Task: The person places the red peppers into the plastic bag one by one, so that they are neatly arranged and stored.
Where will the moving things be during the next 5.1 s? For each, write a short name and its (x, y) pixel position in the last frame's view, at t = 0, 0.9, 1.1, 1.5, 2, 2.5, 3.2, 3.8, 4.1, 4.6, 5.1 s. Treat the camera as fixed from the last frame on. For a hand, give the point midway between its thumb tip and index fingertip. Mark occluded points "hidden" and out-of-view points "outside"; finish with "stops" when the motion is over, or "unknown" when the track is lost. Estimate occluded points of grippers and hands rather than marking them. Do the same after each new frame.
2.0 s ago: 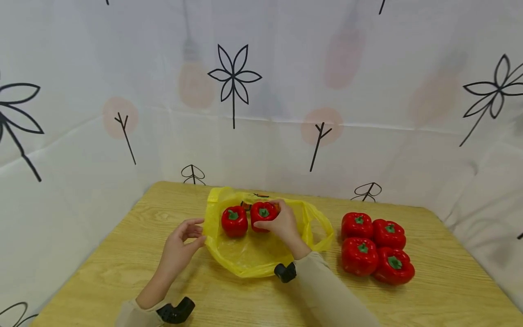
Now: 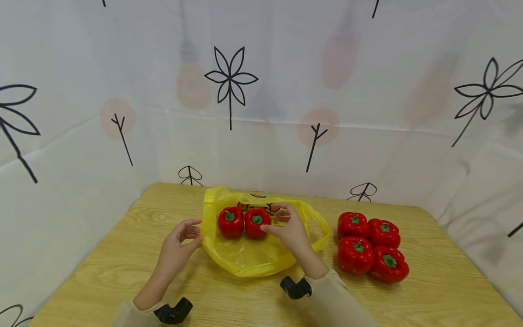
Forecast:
right hand: (274, 216) (287, 217) (292, 217) (304, 216) (322, 216) (337, 217) (356, 219) (374, 227) (382, 231) (394, 244) (398, 254)

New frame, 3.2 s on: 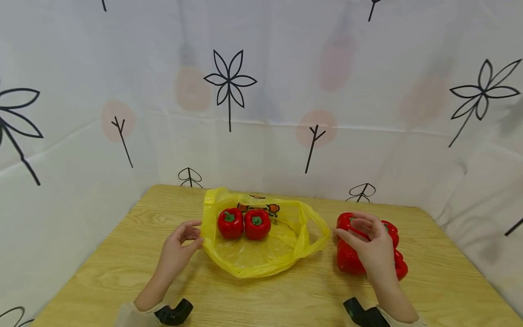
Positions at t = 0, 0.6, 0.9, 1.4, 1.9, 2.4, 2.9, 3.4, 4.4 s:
red bell pepper: (400, 265) (400, 265) (400, 265) (400, 265) (400, 265) (400, 265) (386, 260) (387, 257) (394, 249)
right hand: (355, 219) (373, 227) (380, 231) (393, 243) (397, 253) (394, 261) (394, 258) (397, 257) (406, 245)

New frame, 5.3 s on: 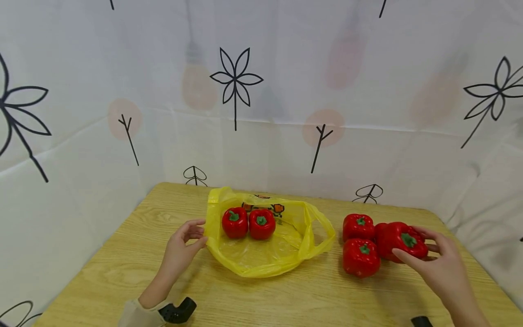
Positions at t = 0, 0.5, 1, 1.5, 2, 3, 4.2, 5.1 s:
red bell pepper: (402, 243) (388, 236) (367, 229) (354, 225) (339, 221) (306, 217) (288, 222) (289, 225)
right hand: (414, 238) (399, 232) (379, 225) (364, 219) (349, 215) (313, 213) (292, 219) (295, 224)

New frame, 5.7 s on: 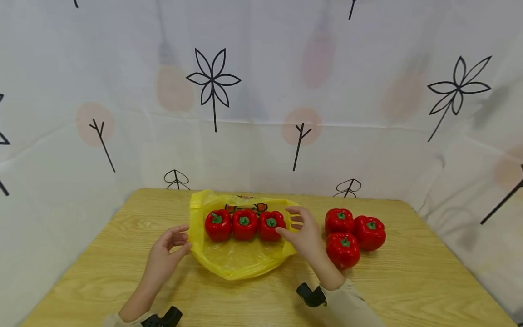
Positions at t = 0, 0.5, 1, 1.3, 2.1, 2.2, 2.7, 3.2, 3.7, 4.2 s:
right hand: (288, 220) (299, 222) (309, 221) (318, 220) (345, 218) (348, 217) (363, 215) (372, 214) (376, 215) (376, 222)

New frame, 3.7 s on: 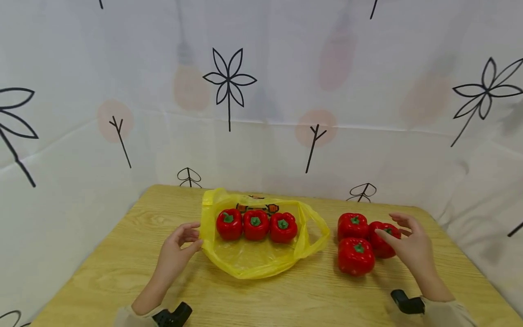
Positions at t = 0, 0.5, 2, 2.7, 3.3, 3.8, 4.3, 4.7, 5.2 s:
red bell pepper: (384, 239) (384, 239) (389, 234) (394, 225) (389, 218) (378, 215) (363, 214) (351, 213) (332, 213)
right hand: (392, 222) (392, 229) (400, 228) (404, 220) (401, 212) (389, 210) (375, 207) (362, 208) (344, 208)

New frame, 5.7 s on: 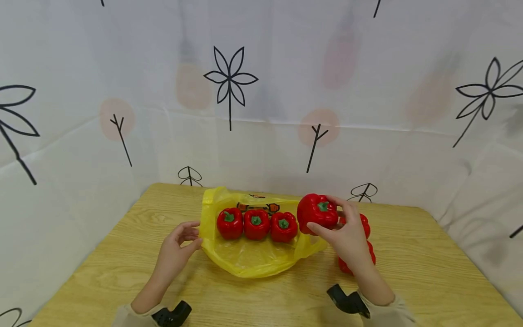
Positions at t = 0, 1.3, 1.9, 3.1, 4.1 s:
red bell pepper: (317, 214) (273, 223) (258, 232) (231, 243) (230, 245)
right hand: (326, 210) (279, 219) (260, 230) (236, 242) (249, 238)

